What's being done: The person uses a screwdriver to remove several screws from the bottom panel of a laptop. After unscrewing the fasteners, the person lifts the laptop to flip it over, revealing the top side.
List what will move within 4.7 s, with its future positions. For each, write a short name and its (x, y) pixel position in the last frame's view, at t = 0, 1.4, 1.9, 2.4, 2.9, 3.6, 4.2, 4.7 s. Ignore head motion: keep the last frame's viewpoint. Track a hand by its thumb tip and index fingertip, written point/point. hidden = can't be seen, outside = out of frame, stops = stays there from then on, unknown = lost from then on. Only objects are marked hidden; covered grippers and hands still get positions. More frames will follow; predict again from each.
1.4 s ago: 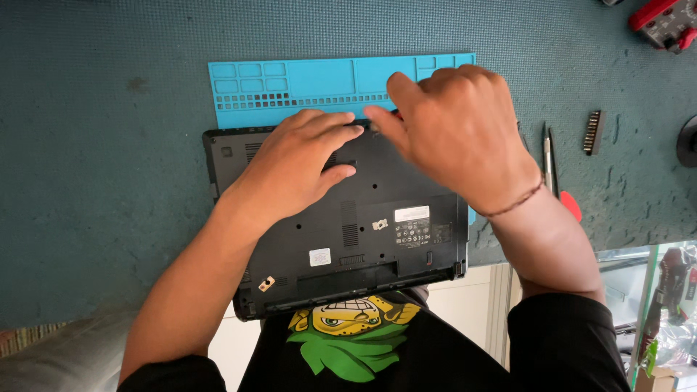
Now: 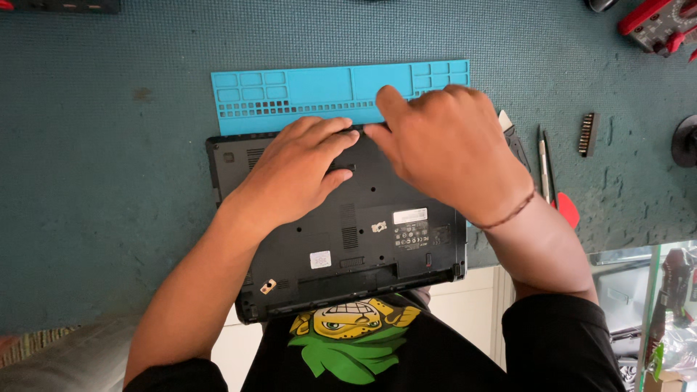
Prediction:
black and red screwdriver: hidden hidden hidden hidden hidden (412, 139) (413, 190) (407, 194)
left hand: (347, 173)/(354, 134) (347, 174)/(354, 137) (347, 174)/(355, 137) (347, 174)/(355, 137) (347, 173)/(354, 138) (351, 174)/(351, 117) (370, 192)/(370, 190) (361, 189)/(364, 194)
right hand: (372, 129)/(409, 121) (373, 131)/(409, 122) (370, 129)/(407, 118) (384, 136)/(398, 121) (372, 126)/(410, 121) (424, 129)/(427, 135) (433, 182)/(423, 189) (430, 184)/(409, 191)

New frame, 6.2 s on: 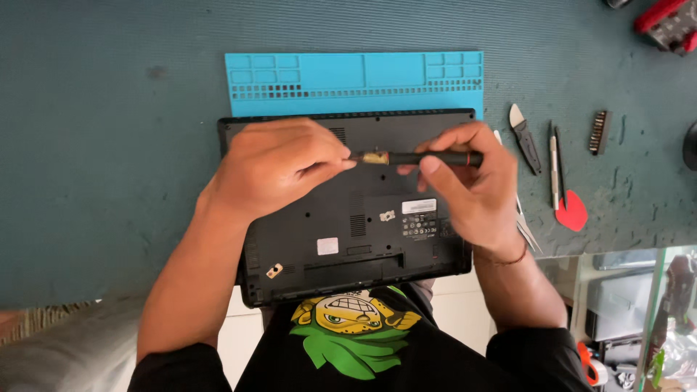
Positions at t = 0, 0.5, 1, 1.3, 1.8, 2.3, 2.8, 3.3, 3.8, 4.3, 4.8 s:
black and red screwdriver: (415, 159) (335, 109) (298, 120) (292, 116) (298, 119) (304, 116) (310, 112) (290, 124) (293, 128) (291, 121) hidden
left hand: (346, 147)/(335, 169) (263, 124)/(289, 92) (275, 139)/(303, 112) (268, 137)/(297, 121) (281, 145)/(290, 113) (282, 142)/(287, 120) (281, 141)/(285, 117) (280, 141)/(283, 116) (257, 108)/(233, 132) (243, 100)/(198, 128) (271, 137)/(272, 120)
right hand: (424, 161)/(434, 149) (338, 110)/(343, 101) (303, 124)/(297, 112) (296, 119)/(304, 106) (308, 126)/(317, 105) (291, 128)/(325, 112) (293, 121)/(342, 106) (301, 132)/(302, 102) (291, 117)/(334, 106) (302, 125)/(305, 97) (300, 127)/(322, 104)

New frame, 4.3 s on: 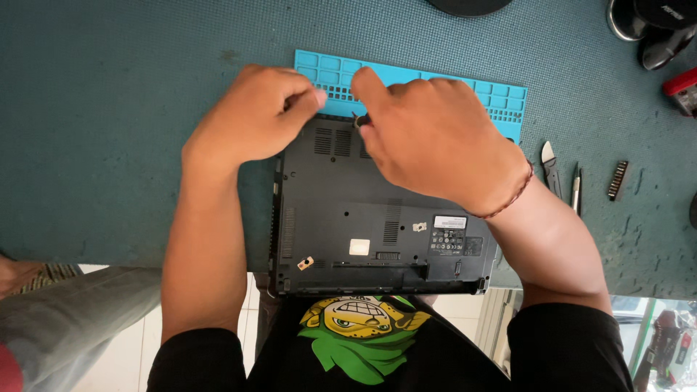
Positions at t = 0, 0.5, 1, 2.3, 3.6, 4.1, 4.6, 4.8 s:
left hand: (319, 94)/(277, 112) (332, 132)/(334, 116) (338, 134)/(334, 122) (339, 135)/(333, 122) (338, 135)/(334, 121) (338, 134)/(335, 116) (348, 127)/(365, 103) (347, 127)/(363, 101)
right hand: (373, 126)/(383, 100) (368, 127)/(394, 110) (358, 110)/(399, 114) (360, 131)/(388, 113) (375, 127)/(392, 111) (364, 124)/(404, 111) (369, 127)/(395, 105) (358, 124)/(396, 101)

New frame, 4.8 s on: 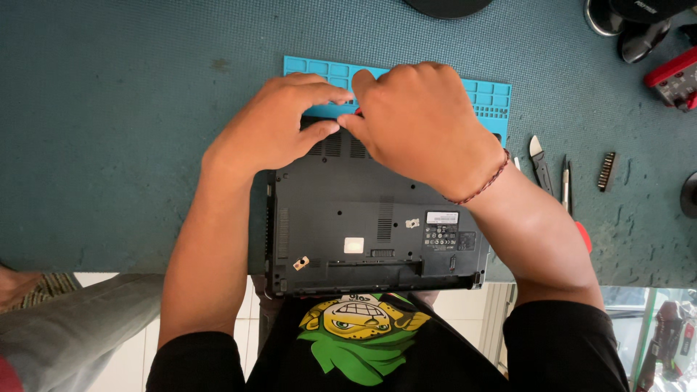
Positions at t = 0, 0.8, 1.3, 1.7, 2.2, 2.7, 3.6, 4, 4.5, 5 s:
black and red screwdriver: (358, 112) (414, 151) (428, 193) (452, 183) (451, 184) (446, 184) (314, 103) (282, 97) hidden hidden
left hand: (334, 127)/(348, 102) (376, 156)/(379, 149) (391, 181)/(400, 185) (403, 160)/(413, 158) (412, 160)/(419, 157) (408, 163)/(405, 152) (274, 140)/(275, 114) (275, 140)/(277, 113) (272, 139)/(246, 135) (276, 142)/(267, 131)
right hand: (344, 123)/(380, 100) (424, 157)/(427, 142) (431, 202)/(438, 192) (465, 197)/(466, 193) (465, 197)/(465, 188) (479, 179)/(454, 178) (325, 109)/(314, 92) (297, 103)/(276, 85) (277, 113)/(256, 114) (271, 130)/(264, 99)

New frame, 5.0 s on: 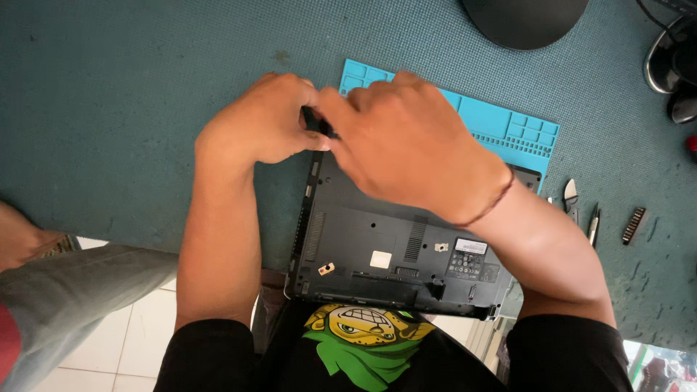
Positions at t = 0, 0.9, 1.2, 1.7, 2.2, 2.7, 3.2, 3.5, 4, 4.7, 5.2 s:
left hand: (328, 146)/(321, 132) (322, 139)/(325, 127) (327, 142)/(327, 135) (324, 140)/(325, 141) (319, 121)/(326, 124) (331, 126)/(327, 126) (323, 123)/(324, 128) (323, 121)/(328, 121) stops
right hand: (338, 138)/(337, 105) (337, 128)/(339, 109) (317, 123)/(361, 106) (328, 118)/(353, 110) (336, 129)/(357, 106) (333, 124)/(364, 110) (358, 130)/(358, 116) (339, 130)/(359, 105) (333, 128)/(363, 114) (337, 132)/(355, 105) (345, 127)/(361, 108)

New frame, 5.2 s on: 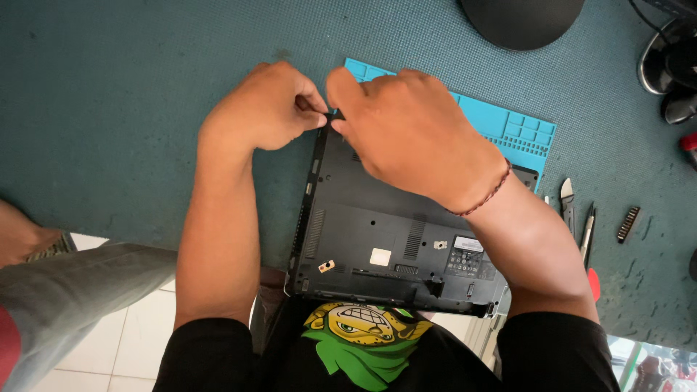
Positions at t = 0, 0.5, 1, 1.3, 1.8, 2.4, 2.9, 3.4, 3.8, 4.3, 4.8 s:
black and red screwdriver: hidden (341, 117) (436, 190) (455, 223) (469, 225) (481, 220) (459, 226) (475, 218) (474, 221) (460, 212) (418, 172)
tiny dark screw: hidden hidden hidden hidden hidden hidden (451, 172) (448, 185) (442, 186) hidden hidden
left hand: (318, 118)/(323, 118) (319, 118)/(323, 121) (388, 173)/(410, 167) (423, 209)/(429, 212) (447, 208)/(461, 213) (470, 196)/(471, 199) (450, 171)/(452, 167) (441, 182)/(444, 186) (434, 184)/(436, 185) (398, 190)/(409, 186) (359, 175)/(373, 117)
right hand: (346, 124)/(361, 105) (333, 122)/(361, 111) (449, 203)/(451, 192) (462, 236)/(468, 241) (469, 238)/(475, 243) (481, 238)/(488, 241) (472, 241)/(475, 240) (495, 237)/(496, 230) (488, 238)/(492, 234) (471, 221)/(491, 211) (425, 179)/(430, 164)

